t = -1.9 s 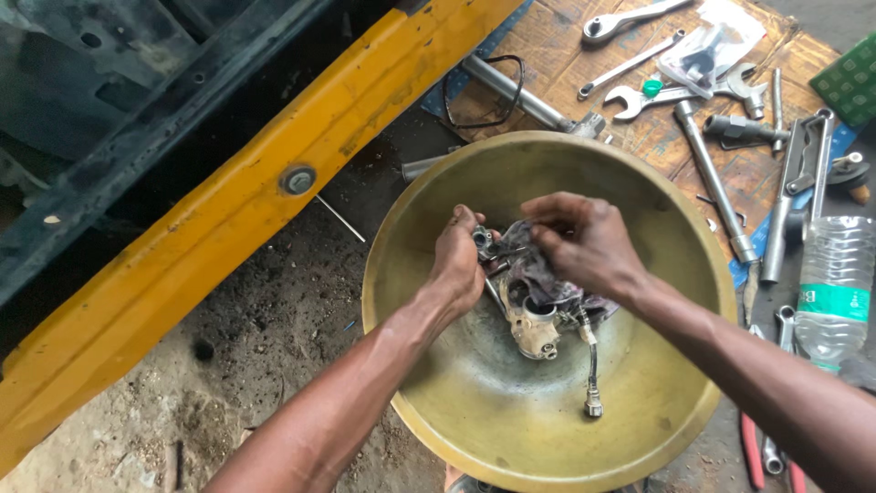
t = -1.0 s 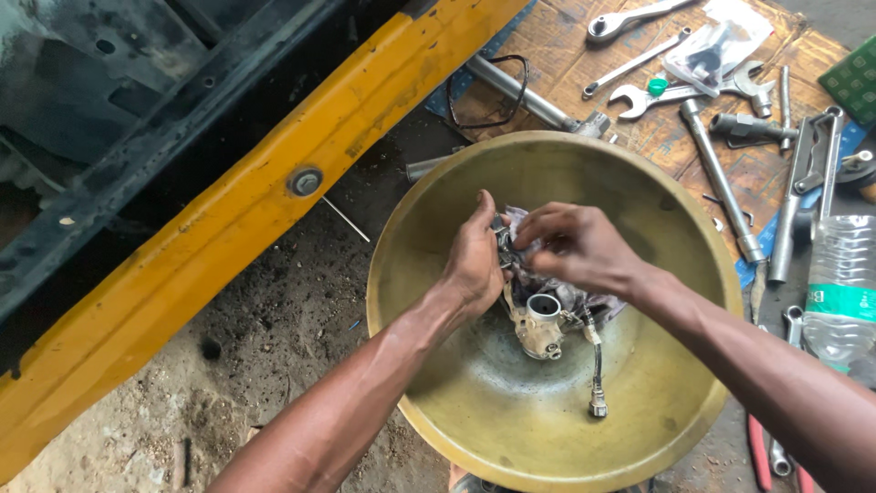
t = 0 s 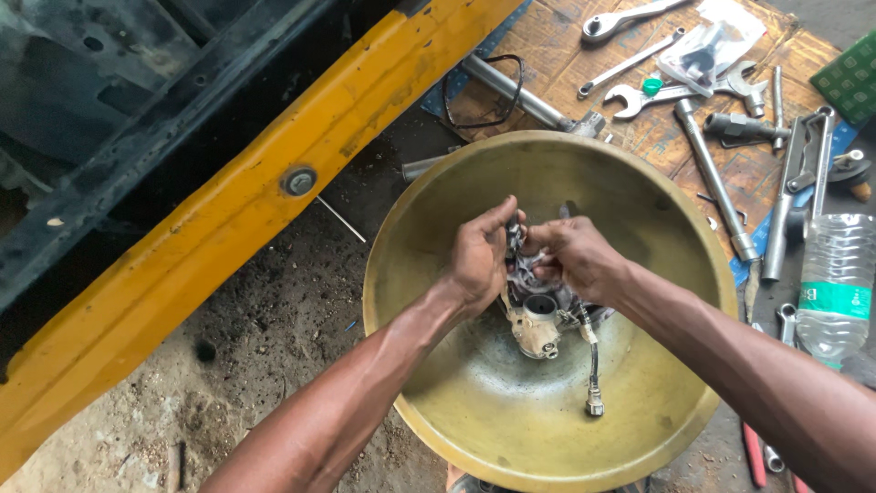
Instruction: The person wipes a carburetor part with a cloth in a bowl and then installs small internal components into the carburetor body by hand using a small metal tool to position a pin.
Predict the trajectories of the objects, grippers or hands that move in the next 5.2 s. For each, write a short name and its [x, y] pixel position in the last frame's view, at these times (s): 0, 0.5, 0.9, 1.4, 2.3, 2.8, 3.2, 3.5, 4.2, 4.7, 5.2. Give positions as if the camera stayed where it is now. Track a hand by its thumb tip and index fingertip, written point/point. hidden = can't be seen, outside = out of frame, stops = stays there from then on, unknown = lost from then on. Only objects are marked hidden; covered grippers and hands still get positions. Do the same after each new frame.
purple patterned cloth: [554, 288] [564, 296] [568, 311] [550, 283] [607, 306] stops
small black sensor: [513, 237] [509, 240] [506, 241] [501, 238] [472, 335] stops
small metal pin component: hidden hidden hidden hidden hidden hidden hidden [596, 254] [520, 240] [509, 244] hidden
left hand: [501, 198]/[519, 220] [496, 195]/[515, 220] [496, 191]/[515, 217] [487, 196]/[507, 217] [485, 318]/[480, 312] [471, 287]/[474, 283] [491, 248]/[496, 246] [489, 246]/[506, 238] [514, 240]/[517, 238] [502, 238]/[513, 240] [479, 228]/[478, 251]
right hand: [522, 235]/[530, 245] [520, 253]/[523, 253] [520, 257]/[525, 256] [542, 271]/[533, 252] [562, 247]/[545, 231] [577, 257]/[568, 236] [618, 284]/[592, 274] [594, 274]/[580, 249] [528, 250]/[530, 242] [557, 275]/[558, 255] [555, 291]/[548, 282]

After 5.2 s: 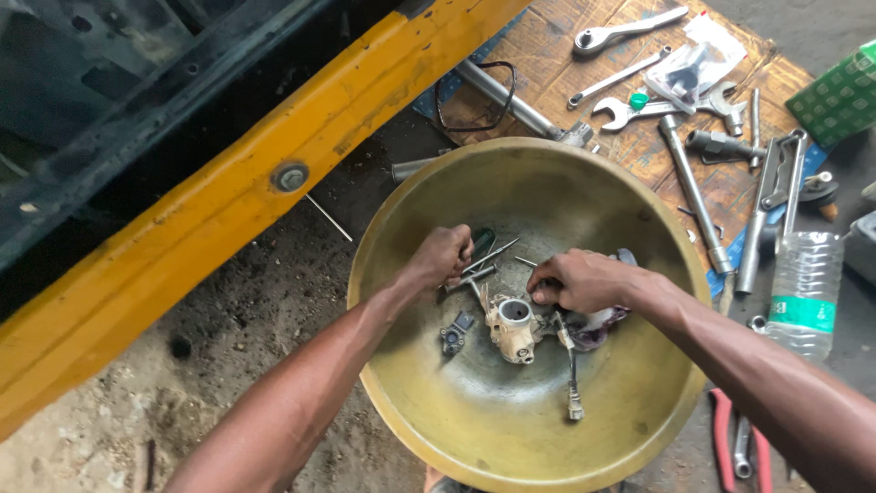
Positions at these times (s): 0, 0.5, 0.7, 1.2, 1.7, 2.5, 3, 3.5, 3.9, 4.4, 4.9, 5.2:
carburetor body with cable: [512, 329] [507, 290] [510, 296] [497, 291] [505, 288] [504, 302] [494, 308] [463, 305] [459, 276] stops
left hand: [467, 234]/[465, 257] [464, 220]/[468, 243] [483, 249]/[485, 274] [488, 247]/[482, 273] [496, 251]/[491, 274] [507, 276]/[498, 276] [510, 275]/[503, 272] [487, 242]/[477, 256] [454, 221]/[449, 242] [452, 237]/[449, 231] [441, 240]/[446, 231] [458, 252]/[466, 231]
right hand: [539, 298]/[533, 290] [515, 251]/[541, 260] [511, 251]/[550, 266] [511, 267]/[513, 245] [545, 314]/[542, 293] [525, 308]/[530, 268] [534, 309]/[529, 273] [484, 318]/[479, 279] [486, 272]/[457, 243] [518, 246]/[502, 241] [537, 259]/[524, 246] [499, 252]/[480, 239]

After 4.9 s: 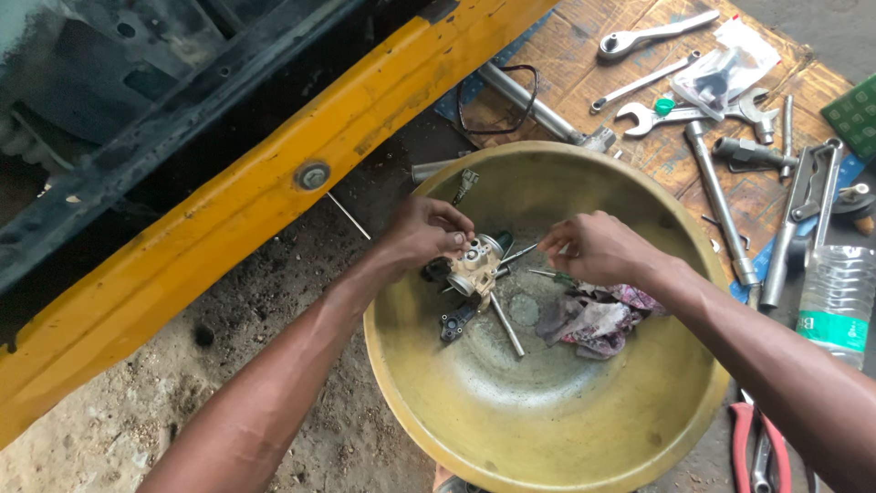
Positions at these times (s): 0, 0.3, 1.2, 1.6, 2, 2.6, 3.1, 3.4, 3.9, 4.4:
carburetor body with cable: [474, 267] [478, 270] [481, 267] [505, 273] [508, 269] [509, 270] [510, 271] [507, 271] [492, 291] [491, 285]
small T-handle wrench: [504, 323] [504, 323] [504, 323] [504, 323] [504, 323] [504, 323] [504, 323] [504, 323] [493, 348] [512, 355]
left hand: [461, 239]/[466, 230] [478, 252]/[487, 231] [472, 276]/[475, 242] [513, 274]/[514, 246] [517, 267]/[507, 259] [524, 263]/[515, 249] [524, 259]/[518, 251] [519, 257]/[513, 252] [518, 268]/[511, 270] [498, 266]/[492, 257]
right hand: [556, 263]/[543, 249] [519, 254]/[500, 239] [528, 248]/[513, 247] [537, 254]/[523, 247] [543, 252]/[529, 240] [541, 251]/[528, 237] [540, 253]/[524, 238] [539, 253]/[523, 236] [538, 285]/[520, 263] [500, 313]/[514, 263]

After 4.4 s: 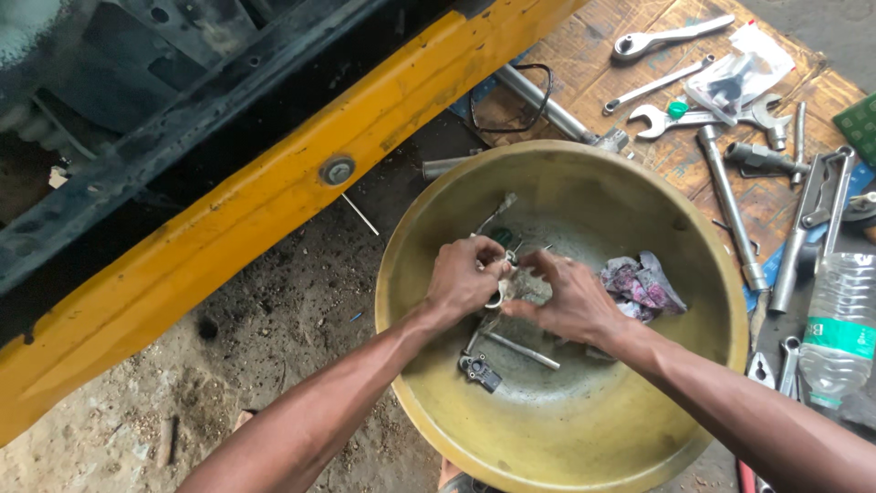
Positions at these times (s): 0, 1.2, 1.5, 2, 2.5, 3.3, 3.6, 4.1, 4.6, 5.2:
left hand: [506, 264]/[500, 256] [499, 296]/[491, 267] [503, 291]/[496, 273] [507, 287]/[501, 278] [503, 280]/[493, 269] [504, 273]/[494, 264] [503, 273]/[494, 267] [505, 275]/[493, 268] [514, 250]/[512, 248] [516, 254]/[509, 260]
right hand: [508, 311]/[522, 262] [509, 310]/[512, 251] [576, 254]/[569, 243] [543, 230]/[558, 235] [542, 235]/[562, 234] [553, 229]/[553, 212] [556, 231]/[544, 203] [546, 229]/[538, 208] [541, 245]/[539, 198] [570, 282]/[561, 272]

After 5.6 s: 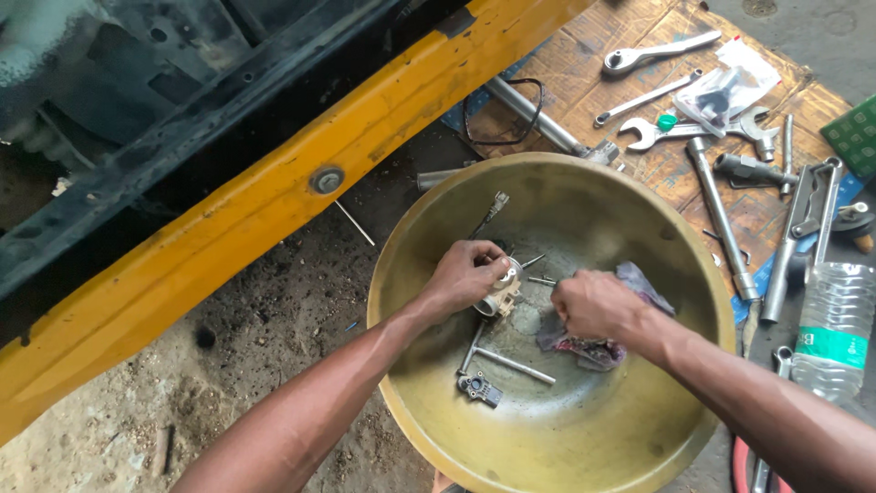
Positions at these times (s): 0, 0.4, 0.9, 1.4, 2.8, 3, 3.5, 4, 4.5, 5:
carburetor body with cable: [500, 288] [496, 291] [498, 283] [499, 284] [502, 285] [511, 285] [518, 286] [516, 287] [512, 285] [509, 287]
left hand: [507, 262]/[506, 270] [503, 259]/[504, 269] [496, 277]/[496, 258] [498, 276]/[500, 256] [505, 272]/[496, 256] [518, 273]/[509, 258] [525, 269]/[514, 263] [523, 273]/[513, 265] [518, 274]/[512, 262] [516, 273]/[511, 263]
right hand: [573, 318]/[563, 315] [515, 262]/[516, 263] [530, 267]/[526, 262] [527, 268]/[526, 258] [523, 272]/[522, 265] [535, 272]/[535, 266] [537, 272]/[541, 266] [537, 272]/[535, 267] [531, 273]/[534, 254] [528, 273]/[532, 261]

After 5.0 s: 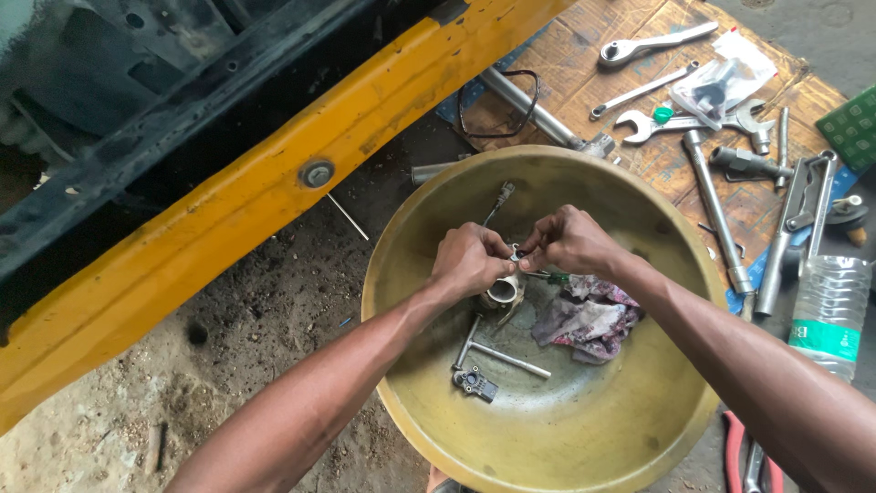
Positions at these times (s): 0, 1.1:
right hand: [523, 267]/[527, 254] [567, 282]/[566, 274]

